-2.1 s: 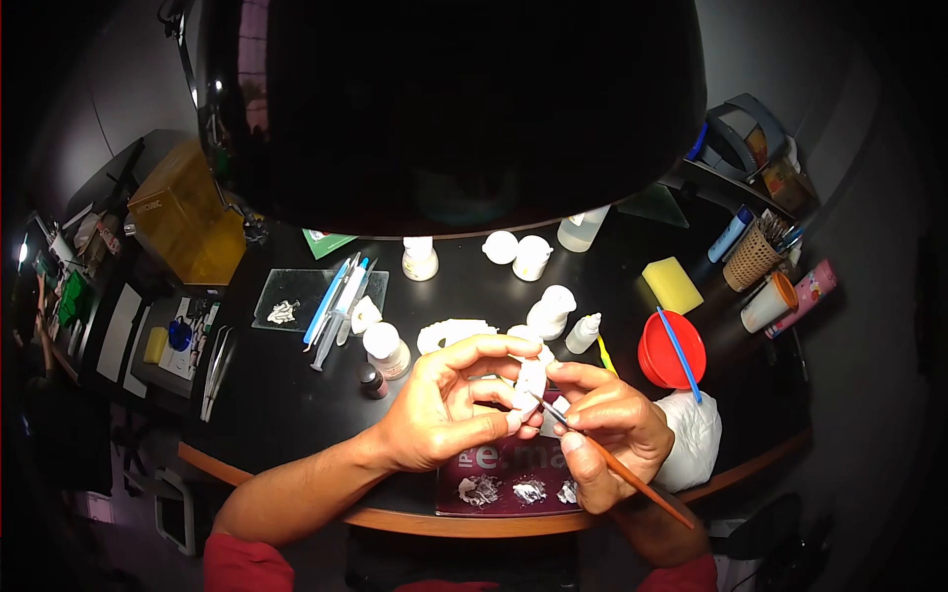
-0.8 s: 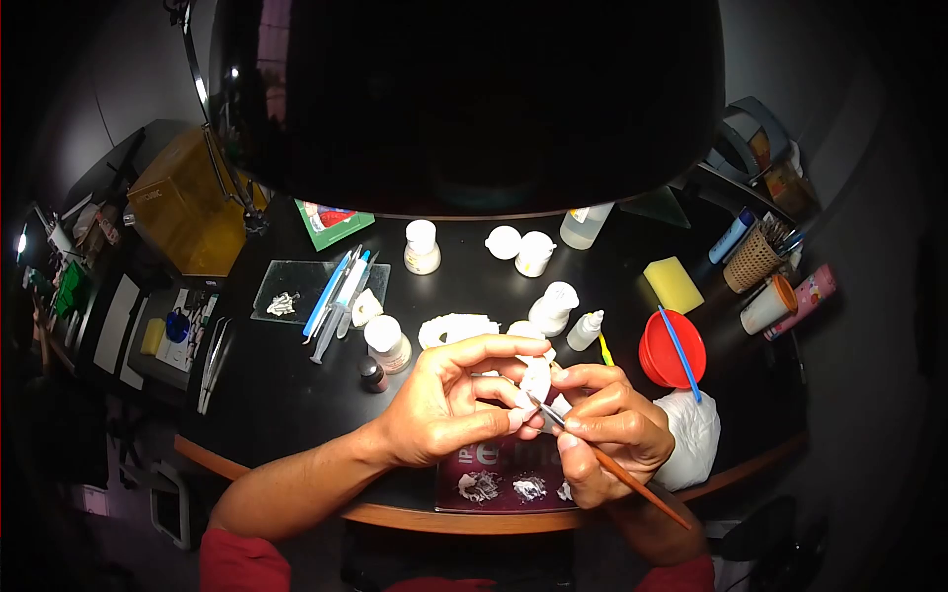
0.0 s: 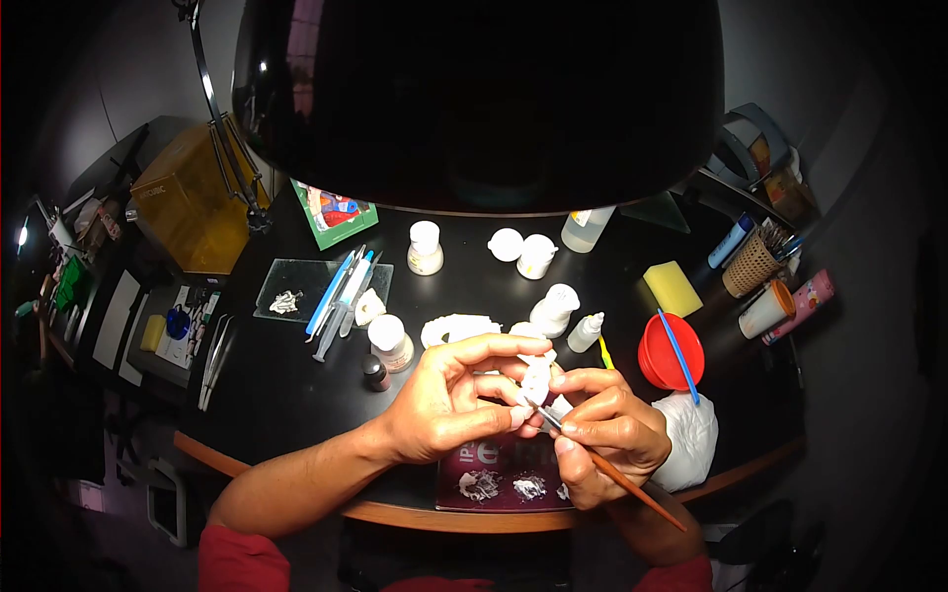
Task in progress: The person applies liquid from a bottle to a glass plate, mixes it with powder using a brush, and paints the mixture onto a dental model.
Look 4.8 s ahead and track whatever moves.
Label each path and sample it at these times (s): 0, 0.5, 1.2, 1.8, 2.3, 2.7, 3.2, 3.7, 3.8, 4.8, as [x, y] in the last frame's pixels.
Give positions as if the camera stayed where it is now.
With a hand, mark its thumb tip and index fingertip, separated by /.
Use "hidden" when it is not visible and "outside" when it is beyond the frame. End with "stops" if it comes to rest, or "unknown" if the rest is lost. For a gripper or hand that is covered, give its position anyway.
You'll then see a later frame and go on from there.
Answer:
right hand: [560, 434]/[567, 431] [564, 439]/[567, 436] [567, 438]/[571, 436] [565, 438]/[568, 438] [562, 440]/[563, 444] [565, 449]/[570, 444] [563, 448]/[566, 441] [564, 447]/[566, 443] [561, 445]/[562, 443] [569, 460]/[573, 454]

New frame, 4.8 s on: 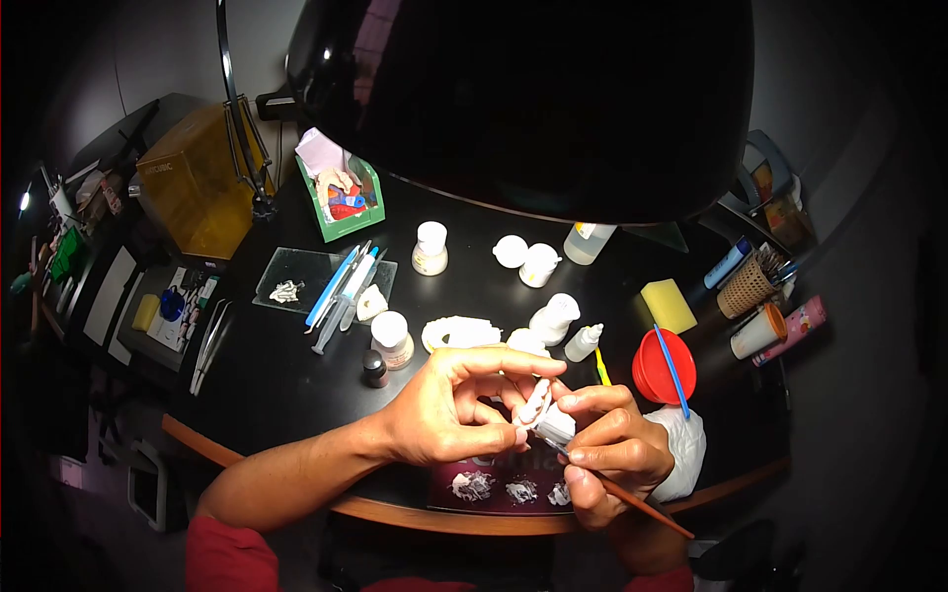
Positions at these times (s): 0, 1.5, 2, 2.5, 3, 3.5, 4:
small white dental model: [535, 404] hidden [514, 416] [516, 413] [477, 318] [434, 270] [412, 261]
fine brush with orange-brown handle: [613, 487] [614, 470] [614, 470] [617, 465] [635, 399] [610, 414] [611, 405]
right hand: [569, 464]/[573, 458] [559, 447]/[563, 445] [561, 447]/[565, 445] [571, 441]/[574, 438] [607, 351]/[594, 339] [581, 371]/[572, 352] [579, 365]/[584, 357]

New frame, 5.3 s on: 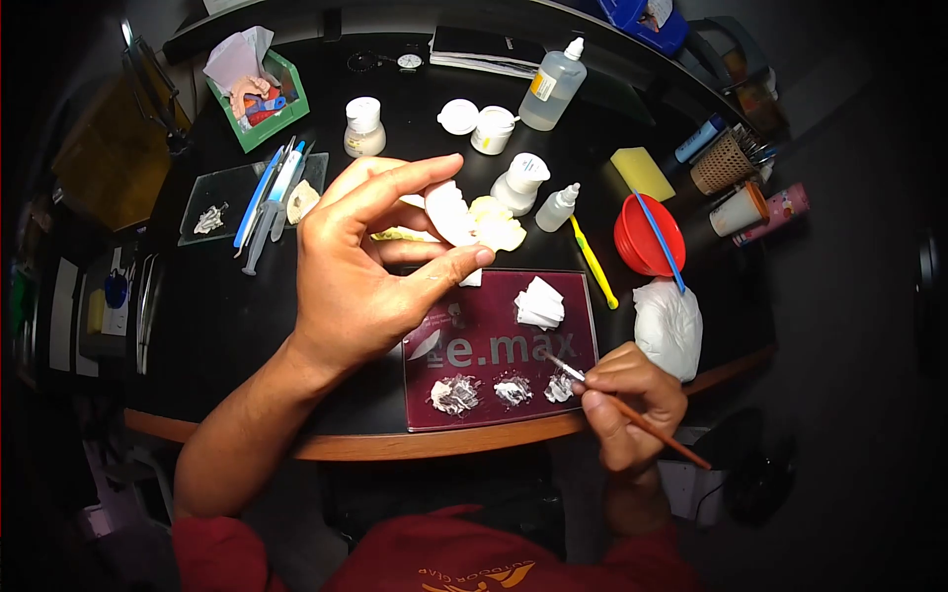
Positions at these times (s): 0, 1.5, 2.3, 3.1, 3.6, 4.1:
small white dental model: [449, 213] [384, 149] [397, 157] [390, 152] [380, 146] [393, 156]
fine brush with orange-brown handle: [628, 413] [603, 446] [640, 444] [556, 449] [595, 453] [637, 445]
small clear dropper bottle: [555, 209] [551, 429] [593, 429] [476, 441] [508, 433] [589, 433]
left hand: [472, 253]/[462, 160] [421, 186]/[391, 92] [432, 197]/[407, 100] [427, 191]/[397, 101] [416, 179]/[384, 88] [430, 193]/[405, 97]
right hand: [593, 389]/[595, 382] [561, 434]/[586, 416] [597, 435]/[630, 421] [503, 442]/[534, 426] [535, 431]/[570, 416] [599, 431]/[631, 422]

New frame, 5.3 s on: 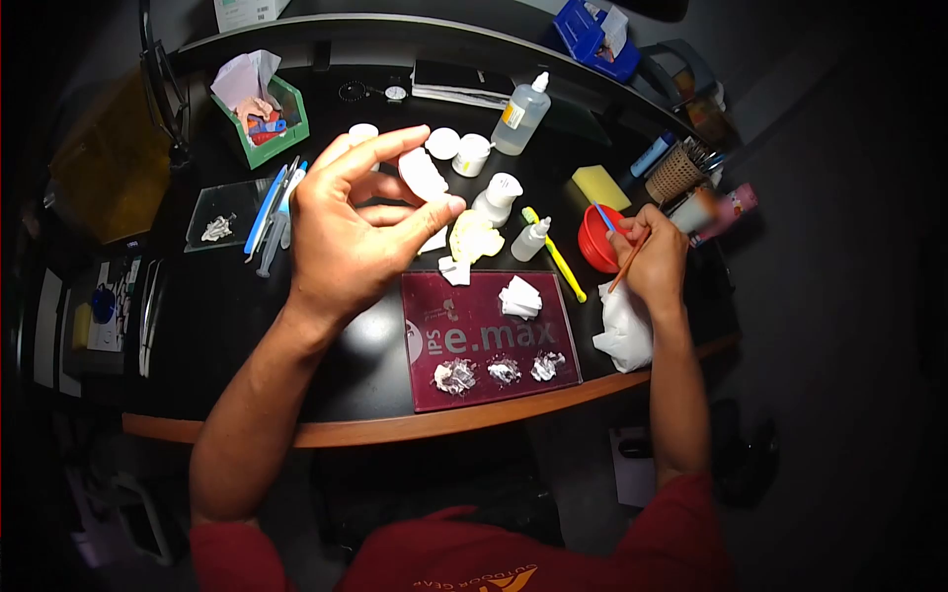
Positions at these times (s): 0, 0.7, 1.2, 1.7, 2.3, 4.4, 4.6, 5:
fine brush with orange-brown handle: [630, 258] [615, 423] [588, 447] [593, 447] [596, 447] [580, 445] stops
blue mixing spatula: [613, 231] [584, 366] [567, 400] [571, 395] [572, 395] [563, 400] stops
right hand: [610, 234]/[632, 237] [595, 381]/[605, 373] [577, 412]/[582, 412] [578, 412]/[584, 412] [577, 413]/[584, 412] [568, 413]/[572, 406] [573, 408]/[579, 407] [573, 410]/[579, 410]

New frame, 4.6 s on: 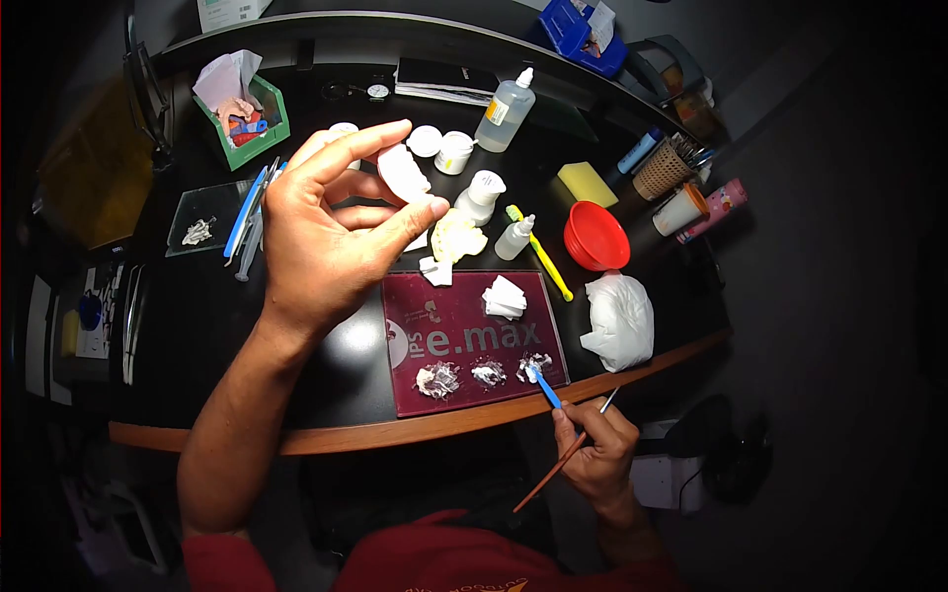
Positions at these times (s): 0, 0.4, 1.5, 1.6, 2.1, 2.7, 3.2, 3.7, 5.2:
small white dental model: [403, 173] [402, 172] [411, 329] [444, 317] [490, 273] [372, 361] [368, 368] [364, 370] [362, 373]
fine brush with orange-brown handle: [572, 448] [574, 449] [596, 444] [598, 443] [605, 433] [622, 373] [609, 362] [552, 250] [599, 406]
small clear dropper bottle: [514, 238] [514, 238] [514, 238] [514, 238] [514, 238] [514, 238] [514, 238] [512, 238] [573, 378]
blue mixing spatula: [554, 400] [553, 400] [586, 398] [589, 395] [602, 388] [598, 349] [586, 347] stops
left hand: [432, 206]/[417, 128] [430, 206]/[418, 129] [420, 362]/[414, 293] [448, 349]/[451, 280] [490, 305]/[495, 239] [372, 390]/[355, 322] [380, 399]/[356, 336] [377, 400]/[350, 336] [374, 408]/[345, 340]
right hand: [561, 411]/[567, 409] [561, 412]/[567, 412] [585, 405]/[592, 400] [587, 404]/[595, 400] [597, 397]/[604, 395] [597, 363]/[606, 350] [579, 359]/[588, 333] [512, 255]/[555, 243] [582, 393]/[596, 379]

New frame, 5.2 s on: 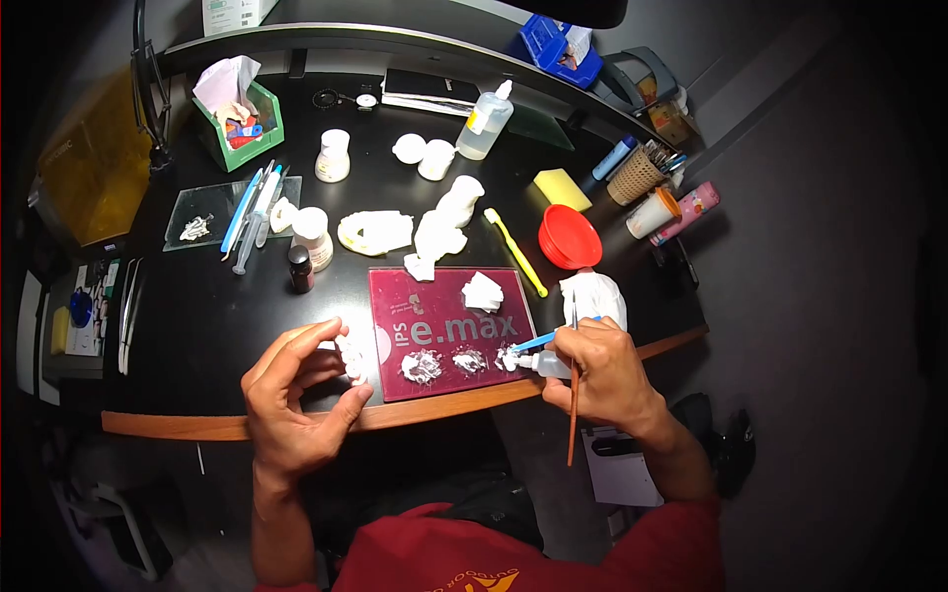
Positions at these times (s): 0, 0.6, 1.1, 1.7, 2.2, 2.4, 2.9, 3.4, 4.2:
fine brush with orange-brown handle: [573, 389] [543, 395] [519, 395] [546, 324] [513, 264] [583, 334] [587, 364] [574, 434] [591, 388]
small clear dropper bottle: [548, 363] [512, 365] [478, 367] [503, 290] [487, 238] stops
blue mixing spatula: [551, 336] [551, 336] [551, 336] [551, 336] [551, 336] [551, 336] [552, 336] [540, 392] [555, 344]
right hand: [557, 378]/[570, 363] [522, 383]/[537, 366] [489, 383]/[495, 361] [498, 311]/[526, 290] [492, 250]/[519, 242] [546, 297]/[551, 295] [563, 340]/[567, 337] [548, 400]/[570, 413] [569, 344]/[583, 357]

